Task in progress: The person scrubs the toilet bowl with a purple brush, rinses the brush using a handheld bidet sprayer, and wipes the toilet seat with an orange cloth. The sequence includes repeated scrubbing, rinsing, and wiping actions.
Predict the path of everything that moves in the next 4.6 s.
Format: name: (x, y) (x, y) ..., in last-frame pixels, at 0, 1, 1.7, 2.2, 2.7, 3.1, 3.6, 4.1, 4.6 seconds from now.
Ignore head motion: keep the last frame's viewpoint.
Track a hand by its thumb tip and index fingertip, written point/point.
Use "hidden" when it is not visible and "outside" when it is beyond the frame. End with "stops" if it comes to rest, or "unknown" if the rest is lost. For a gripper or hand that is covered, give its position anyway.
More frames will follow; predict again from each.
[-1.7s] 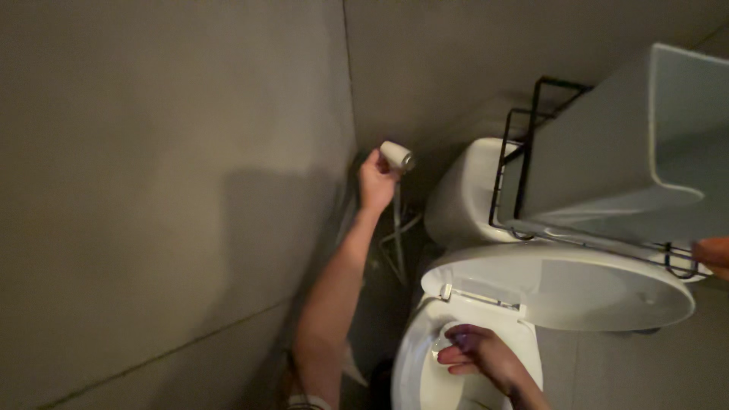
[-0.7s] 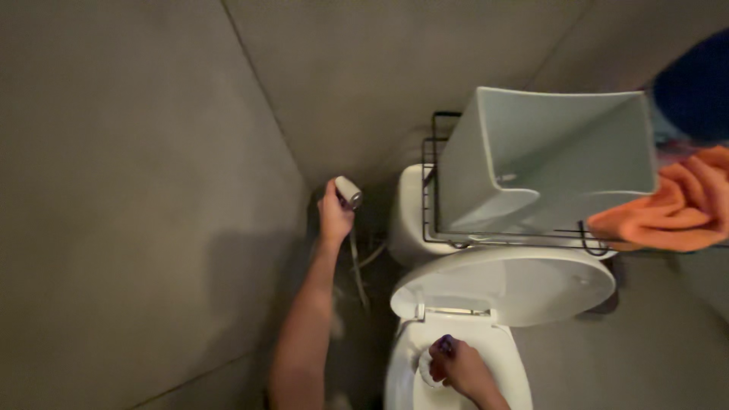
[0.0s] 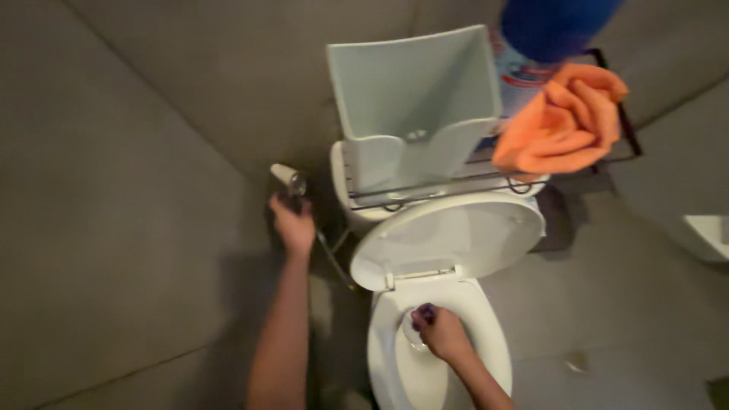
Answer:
purple toilet brush: (421, 321) (502, 365) (532, 366) (525, 355) (525, 338) (518, 338) (522, 340) (514, 322) (530, 371)
white toilet lid: (449, 239) (468, 261) (486, 287) (482, 282) (476, 272) (474, 272) (475, 267) (470, 252) (461, 243)
left hand: (307, 205)/(281, 195) (495, 343)/(482, 321) (517, 330)/(497, 299) (511, 324)/(482, 294) (510, 312)/(482, 282) (505, 312)/(477, 281) (509, 309)/(485, 281) (504, 293)/(493, 257) (521, 338)/(514, 323)
right hand: (414, 314)/(419, 323) (521, 258)/(543, 216) (536, 245)/(521, 224) (487, 216)/(464, 179) (489, 216)/(465, 178) (485, 215)/(464, 178) (518, 262)/(504, 245) (538, 266)/(520, 246) (539, 272)/(539, 243)

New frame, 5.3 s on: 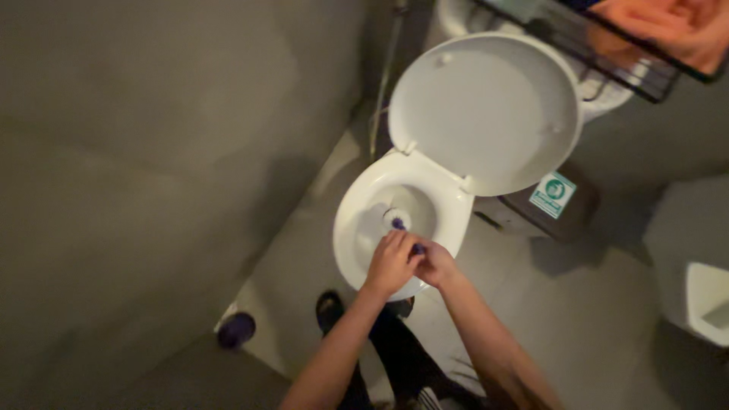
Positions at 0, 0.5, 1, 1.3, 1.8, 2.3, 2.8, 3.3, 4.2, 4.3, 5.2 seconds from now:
purple toilet brush: (404, 232) (379, 231) (234, 281) (168, 287) (155, 291) (133, 300) (184, 348) stops
orange cloth: (666, 28) (666, 28) (666, 28) (666, 28) (666, 28) (666, 28) (666, 28) (666, 28) (501, 45) (497, 36) (353, 260)
left hand: (420, 256)/(415, 241) (334, 317)/(329, 304) (185, 367)/(182, 356) (116, 354)/(111, 347) (54, 349)/(55, 341) (24, 342)/(25, 339) (107, 341)/(107, 336) (255, 296)/(252, 284) (410, 211)/(409, 202) (408, 211)/(407, 202) (330, 258)/(350, 263)
right hand: (418, 238)/(408, 238) (356, 277)/(355, 279) (211, 345)/(213, 344) (130, 337)/(141, 342) (97, 313)/(96, 320) (47, 337)/(52, 338) (113, 334)/(99, 322) (299, 265)/(294, 251) (504, 63)/(507, 40) (519, 31)/(526, 16) (327, 277)/(352, 253)

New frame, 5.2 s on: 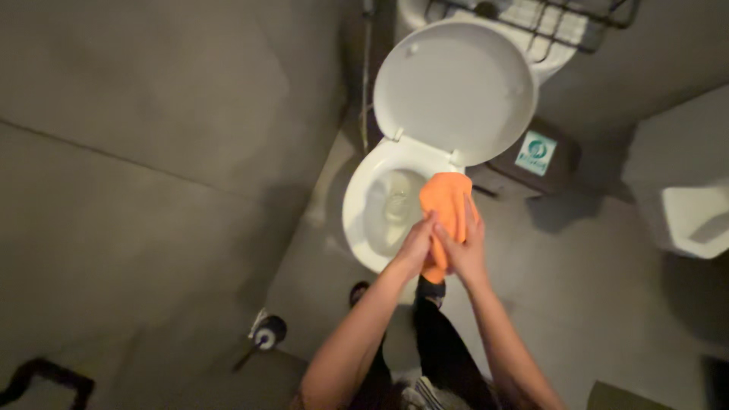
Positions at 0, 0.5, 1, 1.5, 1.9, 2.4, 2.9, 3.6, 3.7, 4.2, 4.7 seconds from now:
orange cloth: (445, 216) (366, 240) (362, 158) (377, 152) (443, 210) (445, 166) (444, 199) (372, 265) (364, 247) (356, 182) (398, 155)
left hand: (432, 212)/(447, 217) (352, 245)/(351, 238) (357, 219)/(356, 211) (363, 205)/(363, 197) (403, 196)/(404, 188) (409, 209)/(411, 202) (408, 228)/(410, 219) (363, 236)/(363, 229) (353, 233)/(353, 227) (345, 235)/(345, 229) (360, 225)/(361, 217)
right hand: (439, 228)/(460, 200) (370, 257)/(375, 238) (366, 172)/(377, 154) (382, 176)/(375, 151) (454, 236)/(449, 214) (427, 177)/(434, 154) (429, 205)/(453, 190) (366, 288)/(368, 271) (353, 262)/(357, 246) (366, 207)/(368, 186) (413, 166)/(418, 144)

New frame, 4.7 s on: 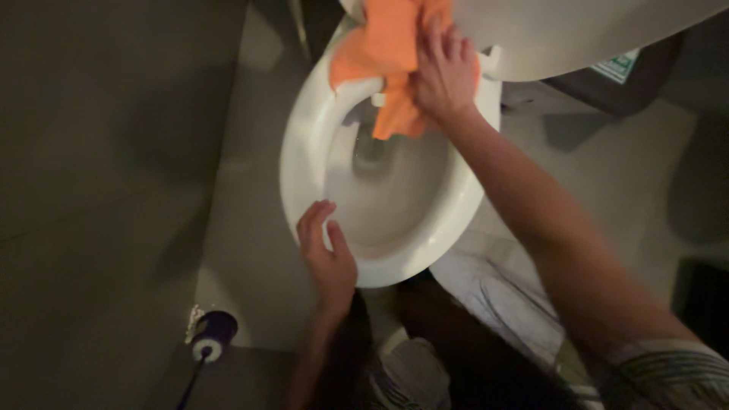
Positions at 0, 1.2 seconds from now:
orange cloth: (399, 59) (405, 271)
left hand: (333, 221)/(332, 205) (377, 278)/(379, 263)
right hand: (416, 75)/(429, 26) (384, 295)/(395, 269)

